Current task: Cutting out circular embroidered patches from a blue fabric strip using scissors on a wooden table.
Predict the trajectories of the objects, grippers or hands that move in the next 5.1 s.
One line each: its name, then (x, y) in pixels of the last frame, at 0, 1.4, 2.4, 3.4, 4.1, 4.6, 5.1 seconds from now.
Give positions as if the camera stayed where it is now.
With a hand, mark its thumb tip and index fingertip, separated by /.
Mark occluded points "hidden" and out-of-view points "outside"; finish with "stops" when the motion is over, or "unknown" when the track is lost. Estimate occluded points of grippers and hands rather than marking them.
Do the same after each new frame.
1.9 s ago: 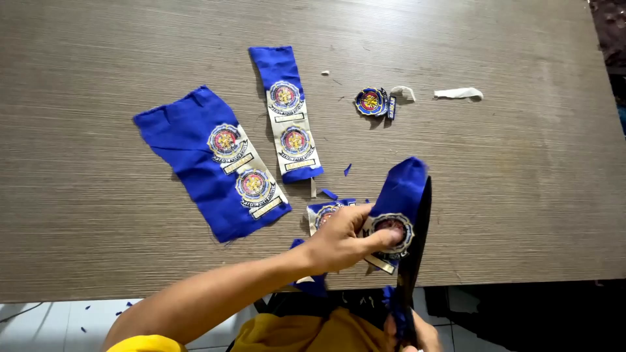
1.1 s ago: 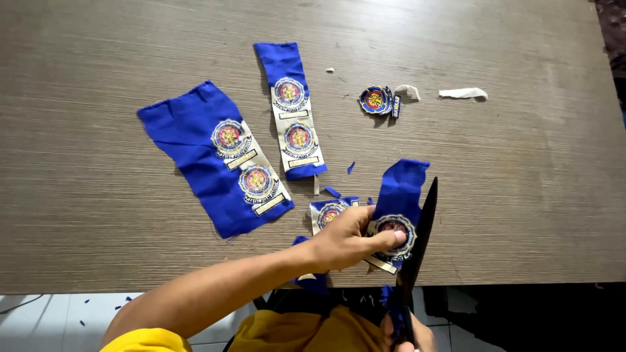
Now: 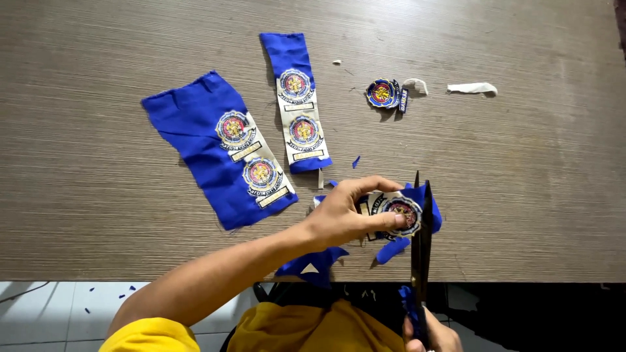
round embroidered patch on blue fabric: (399, 215) (406, 229) (401, 217) (404, 236) (407, 239) (386, 196) (392, 208)
left hand: (401, 221)/(402, 195) (412, 234)/(403, 236) (398, 213)/(404, 195) (405, 229)/(416, 214) (408, 233)/(419, 215) (388, 205)/(386, 193) (393, 219)/(399, 205)
right hand: (409, 329)/(408, 341) (411, 323)/(390, 324) (407, 324)/(406, 341) (403, 318)/(388, 316) (402, 308)/(394, 322) (418, 327)/(388, 328) (407, 308)/(397, 331)

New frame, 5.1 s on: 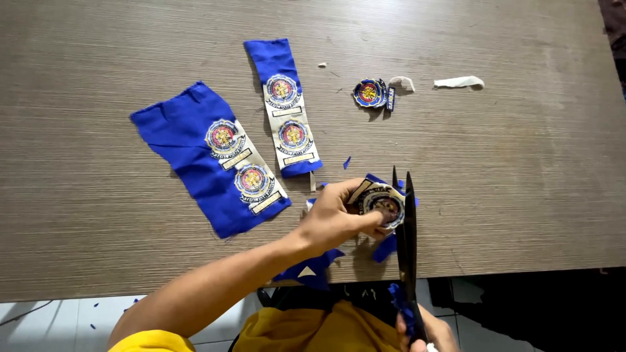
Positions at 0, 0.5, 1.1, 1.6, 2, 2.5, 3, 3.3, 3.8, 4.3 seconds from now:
large black scissors: (408, 271) (408, 269) (407, 266) (405, 262) (407, 260) (407, 258) (409, 263) stops
left hand: (384, 219)/(389, 204) (388, 218)/(389, 205) (387, 216)/(391, 201) (393, 220)/(395, 217) (396, 223)/(397, 227) (397, 223)/(403, 230) (394, 223)/(386, 230) (392, 223)/(385, 232) (391, 224)/(383, 232) (392, 224)/(379, 237)
right hand: (406, 306)/(397, 329) (416, 325)/(399, 333) (407, 316)/(400, 333) (405, 317)/(391, 322) (406, 315)/(387, 319) (404, 309)/(385, 315) (412, 317)/(393, 318) (410, 322)/(392, 320) (407, 303)/(396, 321) (408, 317)/(394, 325)

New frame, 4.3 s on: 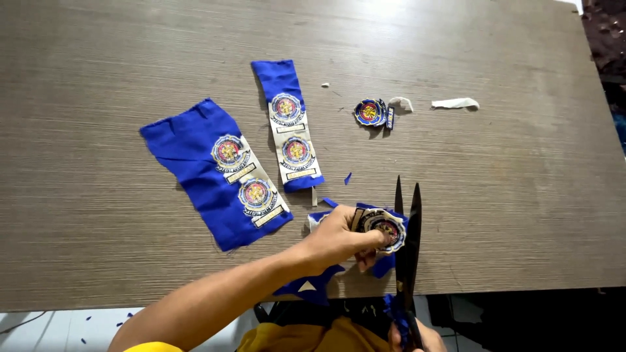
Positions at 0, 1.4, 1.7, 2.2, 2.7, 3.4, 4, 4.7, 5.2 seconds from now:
round embroidered patch on blue fabric: (383, 231) (383, 233) (386, 236) (388, 240) (381, 237) (382, 237) (382, 239) (385, 239) (391, 251)
left hand: (392, 238)/(380, 251) (394, 236)/(385, 244) (397, 240)/(389, 240) (398, 243)/(393, 244) (392, 241)/(384, 244) (393, 240)/(385, 246) (393, 242)/(382, 246) (396, 240)/(377, 248) (399, 255)/(393, 260)
right hand: (408, 333)/(394, 341) (400, 325)/(391, 338) (414, 332)/(392, 338) (403, 312)/(395, 332) (419, 335)/(405, 345) (408, 316)/(396, 339) (420, 340)/(394, 341) (398, 325)/(384, 329) (402, 332)/(386, 329)

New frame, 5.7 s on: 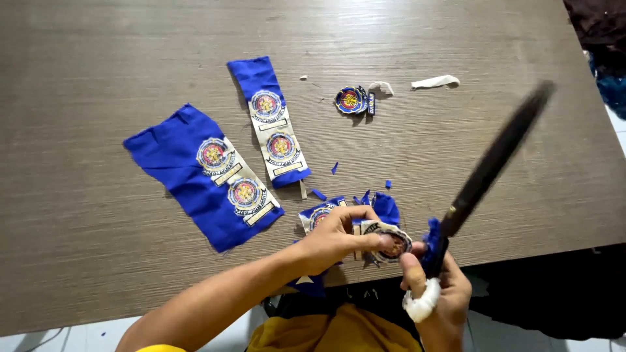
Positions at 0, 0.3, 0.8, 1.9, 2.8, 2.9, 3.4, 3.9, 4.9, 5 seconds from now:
large black scissors: (456, 216) (446, 207) (453, 209) (498, 216) (451, 190) (450, 189) (447, 193) (458, 194) (430, 180) (449, 176)
round embroidered patch on blue fabric: (388, 242) (393, 251) (397, 254) (417, 249) (394, 207) (394, 205) (403, 211) (410, 221) (392, 219) (392, 214)
left hand: (390, 242)/(380, 237) (389, 235)/(396, 224) (388, 229)/(402, 225) (387, 232)/(397, 207) (388, 237)/(390, 195) (388, 237)/(388, 195) (388, 237)/(391, 203) (389, 241)/(397, 217) (380, 211)/(383, 209) (378, 208)/(381, 208)
right hand: (405, 255)/(410, 250) (407, 257)/(405, 241) (411, 259)/(407, 263) (433, 257)/(431, 257) (397, 231)/(399, 226) (398, 233)/(397, 225) (397, 232)/(398, 227) (405, 235)/(401, 233) (397, 218)/(401, 211) (405, 215)/(404, 210)

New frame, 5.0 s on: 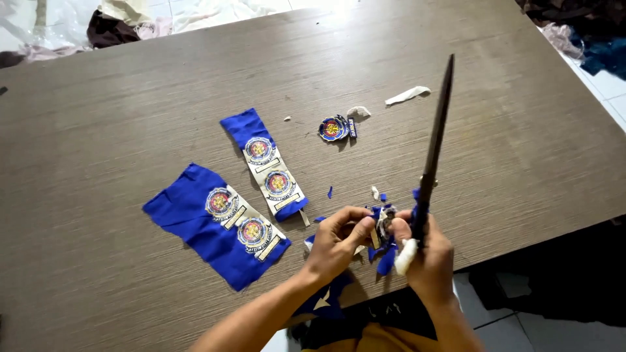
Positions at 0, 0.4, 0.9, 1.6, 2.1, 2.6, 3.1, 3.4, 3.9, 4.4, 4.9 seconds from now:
large black scissors: (428, 180) (405, 184) (408, 182) (388, 186) (520, 173) (436, 185) (461, 182) (435, 186) (472, 187) (469, 196) (443, 180)
round embroidered patch on blue fabric: (385, 225) (391, 223) (398, 226) (387, 240) (402, 228) (382, 240) (372, 237) (374, 234) (393, 227) (382, 230) (384, 246)
left hand: (370, 222)/(374, 221) (378, 231)/(380, 223) (382, 246)/(385, 231) (379, 243)/(386, 241) (379, 231)/(382, 233) (387, 235)/(387, 221) (373, 220)/(374, 222) (388, 246)/(368, 207) (391, 262)/(381, 209) (391, 251)/(386, 224) (385, 246)/(385, 238)
right hand: (397, 224)/(396, 219) (386, 235)/(388, 232) (392, 238)/(393, 239) (396, 228)/(405, 233) (481, 220)/(484, 226) (402, 242)/(418, 241) (411, 237)/(426, 234) (396, 238)/(409, 237) (411, 231)/(428, 231) (405, 236)/(421, 236) (400, 235)/(415, 230)

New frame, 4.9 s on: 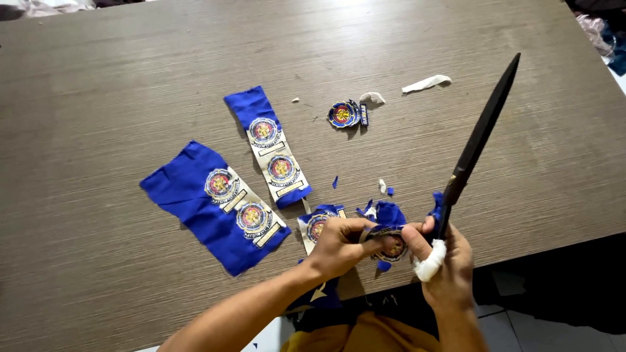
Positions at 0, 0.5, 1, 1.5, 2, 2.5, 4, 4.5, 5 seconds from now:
large black scissors: (459, 180) (467, 184) (475, 184) (478, 190) (480, 196) (403, 262) (412, 261) (406, 256) (398, 252)
round embroidered patch on blue fabric: (388, 243) (391, 242) (391, 236) (387, 231) (370, 214) (366, 221) stops
left hand: (390, 244)/(391, 235) (387, 237)/(382, 245) (386, 245)/(390, 232) (393, 248)/(392, 235) (378, 227)/(376, 216) (378, 218)/(370, 226) stops
right hand: (407, 234)/(423, 229) (410, 232)/(428, 228) (414, 225)/(432, 227) (411, 223)/(430, 226) (458, 249)/(443, 257) (429, 318)/(408, 324) (430, 309)/(429, 325) (420, 306)/(422, 322) (411, 309)/(405, 315)

